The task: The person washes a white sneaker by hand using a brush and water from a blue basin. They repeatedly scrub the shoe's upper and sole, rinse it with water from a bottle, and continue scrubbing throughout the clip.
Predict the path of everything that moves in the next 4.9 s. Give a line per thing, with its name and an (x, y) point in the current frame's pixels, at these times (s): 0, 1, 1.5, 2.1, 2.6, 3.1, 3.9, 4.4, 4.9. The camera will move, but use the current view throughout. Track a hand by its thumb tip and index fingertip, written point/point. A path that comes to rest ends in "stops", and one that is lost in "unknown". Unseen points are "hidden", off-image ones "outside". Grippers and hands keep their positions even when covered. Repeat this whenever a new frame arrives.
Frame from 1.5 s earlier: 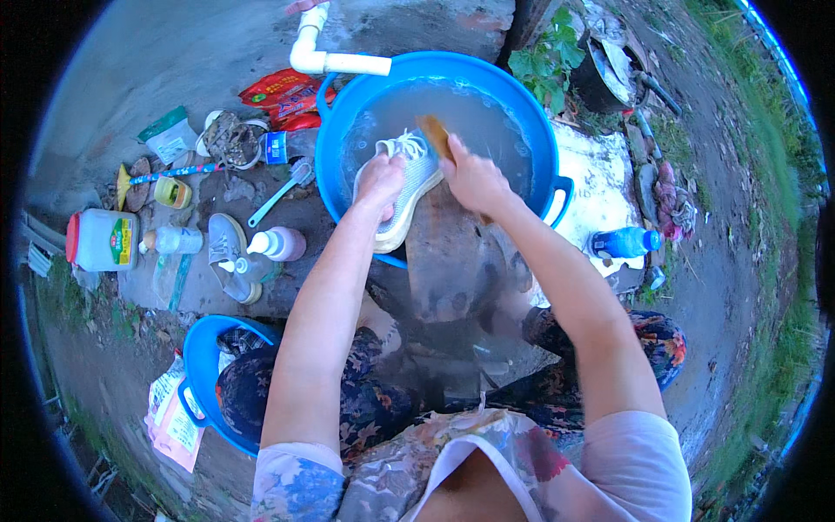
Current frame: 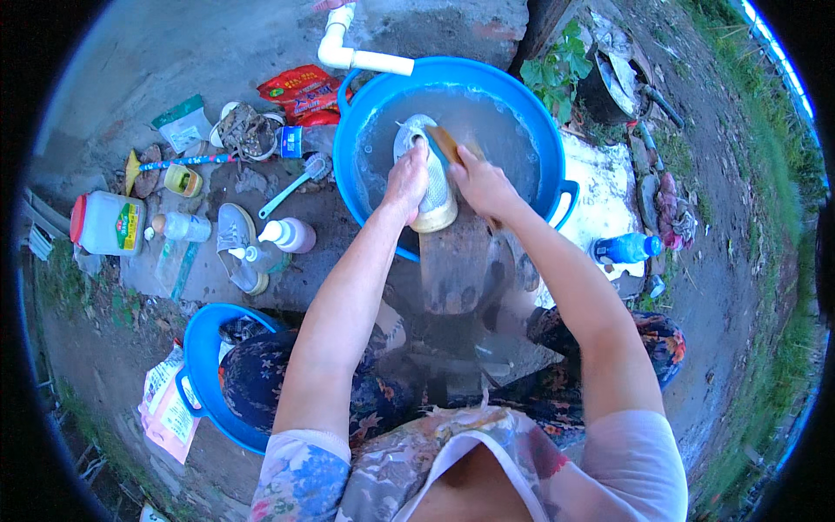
light gray sneaker with white sole: (427, 176) (416, 171) (399, 178) (431, 173) (419, 193) (420, 190) (428, 179) (434, 182) (425, 182)
wooden scrub brush: (461, 170) (489, 179) (480, 202) (539, 157) (483, 198) (495, 179) (456, 224) (485, 180) (473, 195)
left hand: (410, 143)/(429, 156) (440, 147)/(449, 154) (405, 139)/(438, 153) (465, 139)/(454, 137) (444, 151)/(445, 151) (453, 150)/(453, 154) (412, 196)/(407, 184) (411, 189)/(407, 184) (405, 189)/(405, 176)
right hand: (453, 171)/(462, 152) (486, 186)/(496, 162) (480, 218)/(480, 181) (536, 171)/(538, 150) (479, 197)/(488, 167) (484, 181)/(494, 153) (463, 223)/(466, 184) (479, 196)/(479, 163) (469, 209)/(474, 173)

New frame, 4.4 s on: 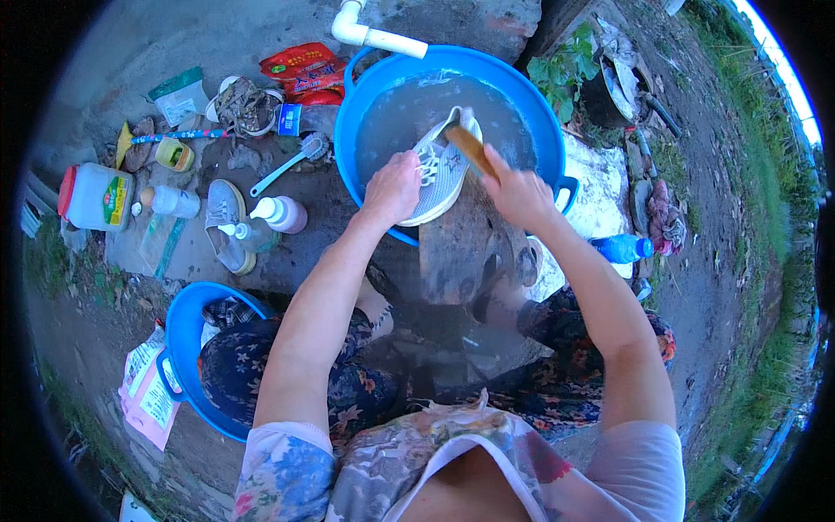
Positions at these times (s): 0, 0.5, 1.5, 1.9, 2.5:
light gray sneaker with white sole: (436, 168) (426, 168) (421, 163) (417, 172) (416, 171)
wooden scrub brush: (488, 170) (475, 183) (504, 195) (491, 178) (505, 193)
left hand: (412, 174)/(408, 168) (406, 173)/(406, 161) (445, 158)/(420, 146) (438, 158)/(422, 155) (432, 158)/(422, 157)
right hand: (481, 186)/(483, 153) (471, 197)/(477, 162) (508, 207)/(511, 173) (487, 191)/(493, 158) (500, 200)/(507, 172)

